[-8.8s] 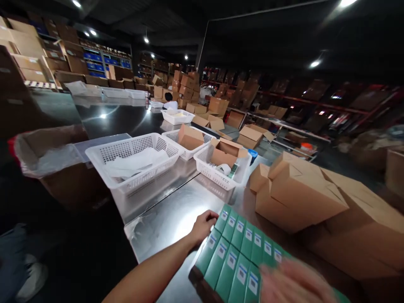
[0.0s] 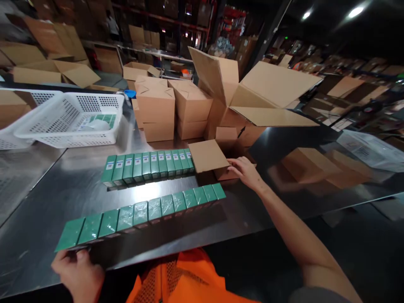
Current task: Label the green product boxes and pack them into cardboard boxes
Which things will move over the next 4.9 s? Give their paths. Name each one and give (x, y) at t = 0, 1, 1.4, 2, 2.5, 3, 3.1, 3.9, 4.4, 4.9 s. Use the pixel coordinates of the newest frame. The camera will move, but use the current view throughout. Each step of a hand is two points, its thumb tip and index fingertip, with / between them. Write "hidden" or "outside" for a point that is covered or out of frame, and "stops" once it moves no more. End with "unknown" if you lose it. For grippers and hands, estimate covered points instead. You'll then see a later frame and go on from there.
small cardboard box: (229, 160) (220, 161) stops
bunch of four green boxes: (205, 195) (191, 199) (208, 189) (238, 149) (228, 161) (230, 164) stops
bunch of four green boxes: (162, 208) (162, 208) (162, 208) (162, 208) (162, 208) (162, 208) (162, 208) (237, 144) (228, 152) (231, 156)
bunch of four green boxes: (98, 227) (98, 227) (98, 227) (98, 227) (98, 227) (98, 227) (98, 227) (98, 227) (98, 227) (170, 204)
left hand: (88, 251)/(75, 254) (88, 248)/(72, 253) (91, 249)/(71, 254) (92, 247)/(71, 255) (93, 246)/(71, 255) (113, 230)/(107, 228) (114, 233)/(111, 225) (113, 234)/(110, 229) (113, 235)/(108, 229) (149, 226)/(150, 209)
right hand: (229, 166)/(226, 161) (199, 217)/(188, 185) (213, 194)/(208, 172) (236, 147)/(238, 134) (228, 179)/(222, 154) (216, 179)/(215, 151) (192, 208)/(186, 173) (235, 149)/(245, 132) (220, 153)/(220, 147) (181, 204)/(178, 166)

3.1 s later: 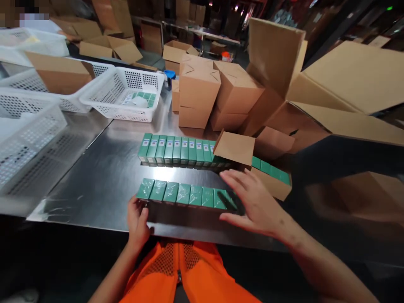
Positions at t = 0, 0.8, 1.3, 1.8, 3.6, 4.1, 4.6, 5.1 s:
small cardboard box: (260, 168) (260, 168) (260, 168) (260, 168) (262, 172) (260, 210) (275, 204) (270, 205)
bunch of four green boxes: (213, 198) (295, 151) (269, 157) (272, 162) (272, 162) (272, 162) (272, 162) hidden
bunch of four green boxes: (164, 192) (164, 192) (164, 192) (202, 197) (326, 207) (326, 207) (326, 207) hidden
left hand: (146, 207)/(142, 198) (144, 207)/(140, 201) (144, 208)/(138, 200) (176, 211)/(177, 195) unknown
right hand: (225, 210)/(224, 171) (298, 159)/(316, 139) (261, 156)/(261, 149) (215, 203)/(218, 162) (302, 150)/(286, 150) (307, 252)/(310, 232) (314, 219)/(307, 189) (315, 246)/(308, 235)

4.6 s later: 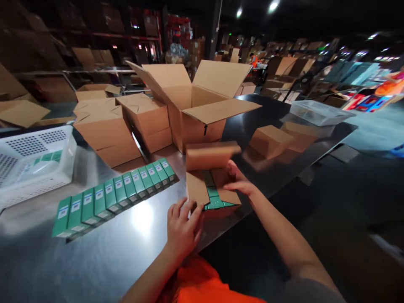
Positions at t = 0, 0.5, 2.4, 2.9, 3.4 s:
left hand: (198, 213)/(202, 204) (195, 216)/(204, 214) outside unknown
right hand: (224, 184)/(218, 164) (231, 203)/(227, 198) unknown

